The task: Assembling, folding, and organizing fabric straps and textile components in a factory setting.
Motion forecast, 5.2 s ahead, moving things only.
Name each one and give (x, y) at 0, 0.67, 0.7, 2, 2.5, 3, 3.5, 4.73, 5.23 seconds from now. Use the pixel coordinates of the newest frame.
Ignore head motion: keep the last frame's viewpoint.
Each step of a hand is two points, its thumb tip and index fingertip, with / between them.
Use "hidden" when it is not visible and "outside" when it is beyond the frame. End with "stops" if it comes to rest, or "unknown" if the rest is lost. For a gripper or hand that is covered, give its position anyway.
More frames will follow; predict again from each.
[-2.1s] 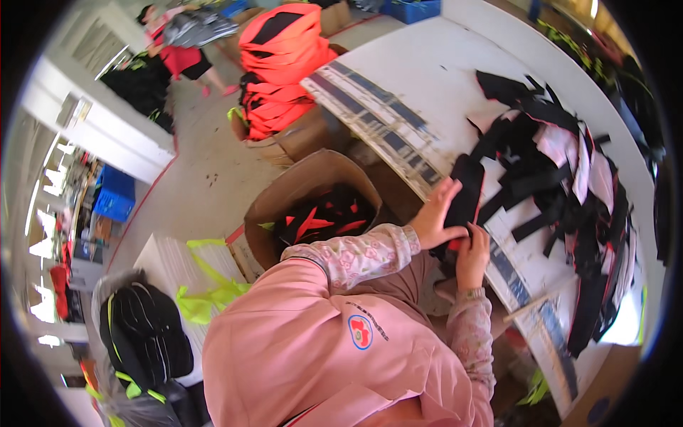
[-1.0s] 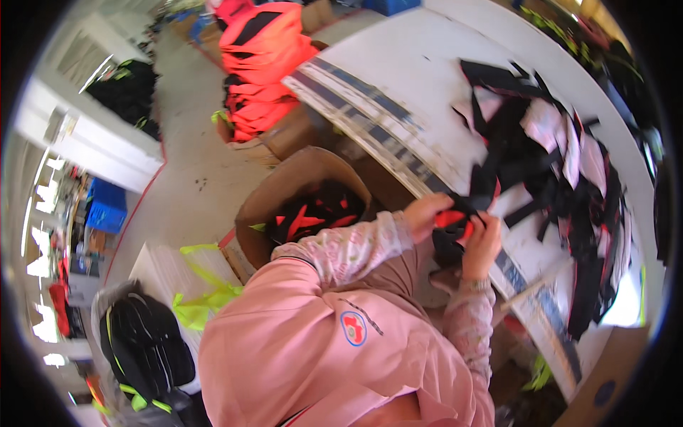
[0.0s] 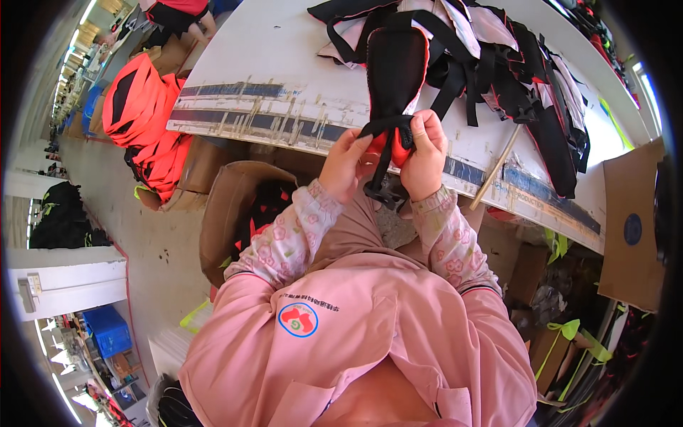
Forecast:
black and orange padded strap: (393, 96) (377, 131) (378, 128) (375, 123) (376, 119) (360, 116) (365, 150) (254, 113) (226, 162)
left hand: (365, 135)/(373, 135) (349, 145)/(381, 141) (347, 140)/(378, 136) (336, 118)/(359, 112) (354, 123)/(375, 124) (336, 112)/(336, 107) (358, 146)/(357, 148) (225, 88)/(220, 100) (170, 130)/(171, 142)
right hand: (418, 116)/(410, 123) (432, 123)/(424, 133) (430, 121)/(422, 130) (399, 132)/(387, 134) (401, 112)/(392, 116) (367, 153)/(384, 121) (358, 189)/(350, 176) (290, 207)/(285, 209) (322, 237)/(315, 240)

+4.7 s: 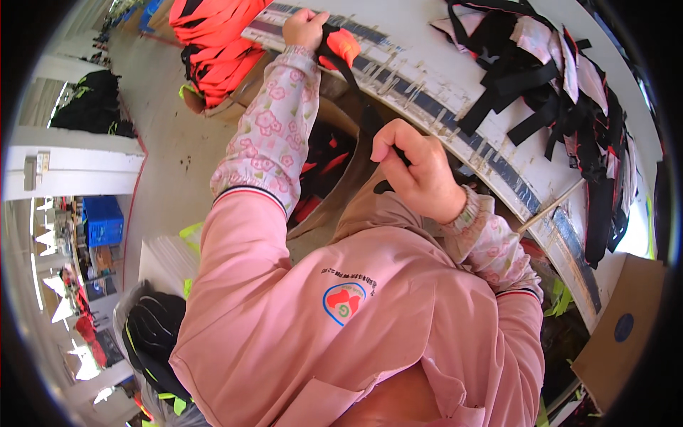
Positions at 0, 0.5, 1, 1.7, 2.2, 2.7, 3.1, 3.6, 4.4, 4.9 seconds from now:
black and orange padded strap: (339, 51) (291, 89) (272, 171) hidden hidden hidden hidden hidden hidden hidden
black and orange padded strap: hidden hidden hidden (531, 102) (495, 150) (496, 147) (491, 141) (482, 119) (496, 122) (471, 123)
left hand: (328, 13)/(316, 23) (246, 37)/(241, 49) (214, 169)/(213, 163) (424, 82)/(425, 76) (483, 194)/(494, 169) (485, 178)/(496, 174) (475, 160)/(484, 147) (474, 136)/(490, 141) (486, 126)/(501, 135) (458, 104)/(481, 114)
right hand: (385, 153)/(381, 153) (407, 197)/(401, 197) (462, 76)/(469, 60) (558, 130)/(558, 124) (485, 204)/(508, 186) (511, 189)/(514, 183) (526, 167)/(522, 164) (523, 159)/(519, 154) (544, 150)/(538, 139) (532, 151)/(526, 143)

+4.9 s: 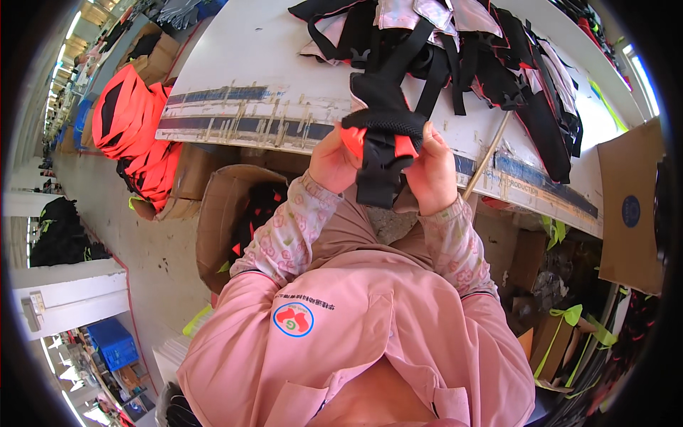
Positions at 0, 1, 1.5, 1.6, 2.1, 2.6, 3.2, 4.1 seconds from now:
black and orange padded strap: (382, 123) (365, 140) (310, 106) (286, 96) (202, 151) (256, 243) hidden hidden
black and orange padded strap: (395, 14) (395, 14) (395, 14) (395, 14) (395, 14) (394, 8) (400, 66) (360, 128)
left hand: (338, 123)/(364, 119) (361, 127)/(362, 132) (300, 74)/(295, 82) (265, 62)/(260, 72) (158, 113)/(156, 126) (193, 247)/(193, 254) (296, 109)/(295, 102) (379, 179)/(385, 157)
right hand: (428, 125)/(417, 121) (355, 172)/(376, 138) (330, 158)/(332, 172) (320, 163)/(322, 179) (301, 243)/(313, 249) (391, 43)/(389, 33) (428, 124)/(433, 95) (392, 177)/(397, 173)

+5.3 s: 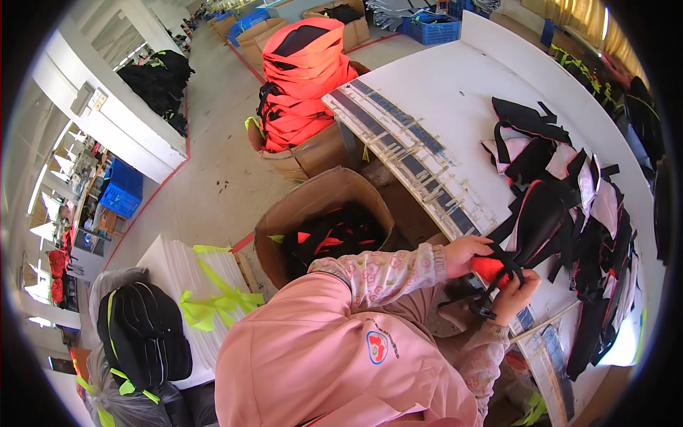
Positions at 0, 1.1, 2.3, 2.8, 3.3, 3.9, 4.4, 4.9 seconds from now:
black and orange padded strap: (523, 240) (519, 249) (512, 229) (496, 249) (449, 193) (324, 170) (288, 197) hidden
left hand: (490, 250)/(499, 249) (491, 248)/(503, 250) (478, 196)/(498, 201) (493, 242)/(495, 249) (442, 146)/(436, 162) (296, 118)/(288, 132) (256, 160)/(253, 150) (327, 169)/(324, 171)
right hand: (519, 275)/(523, 273) (529, 276)/(522, 274) (482, 264)/(474, 255) (489, 264)/(499, 256) (451, 259)/(448, 262) (395, 270)/(393, 262) (424, 228)/(427, 210) (566, 192)/(588, 190)

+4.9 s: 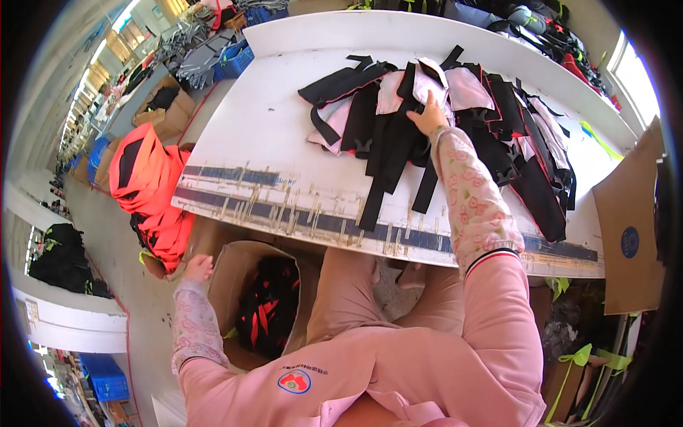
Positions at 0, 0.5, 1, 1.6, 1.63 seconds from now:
left hand: (210, 260)/(210, 263) (306, 198)/(306, 196) (334, 93)/(322, 87) (341, 143)/(334, 118) (340, 146)/(332, 121)
right hand: (409, 111)/(430, 91) (446, 139)/(438, 133) (545, 148)/(562, 143) (518, 148)/(523, 141) (513, 146)/(519, 140)

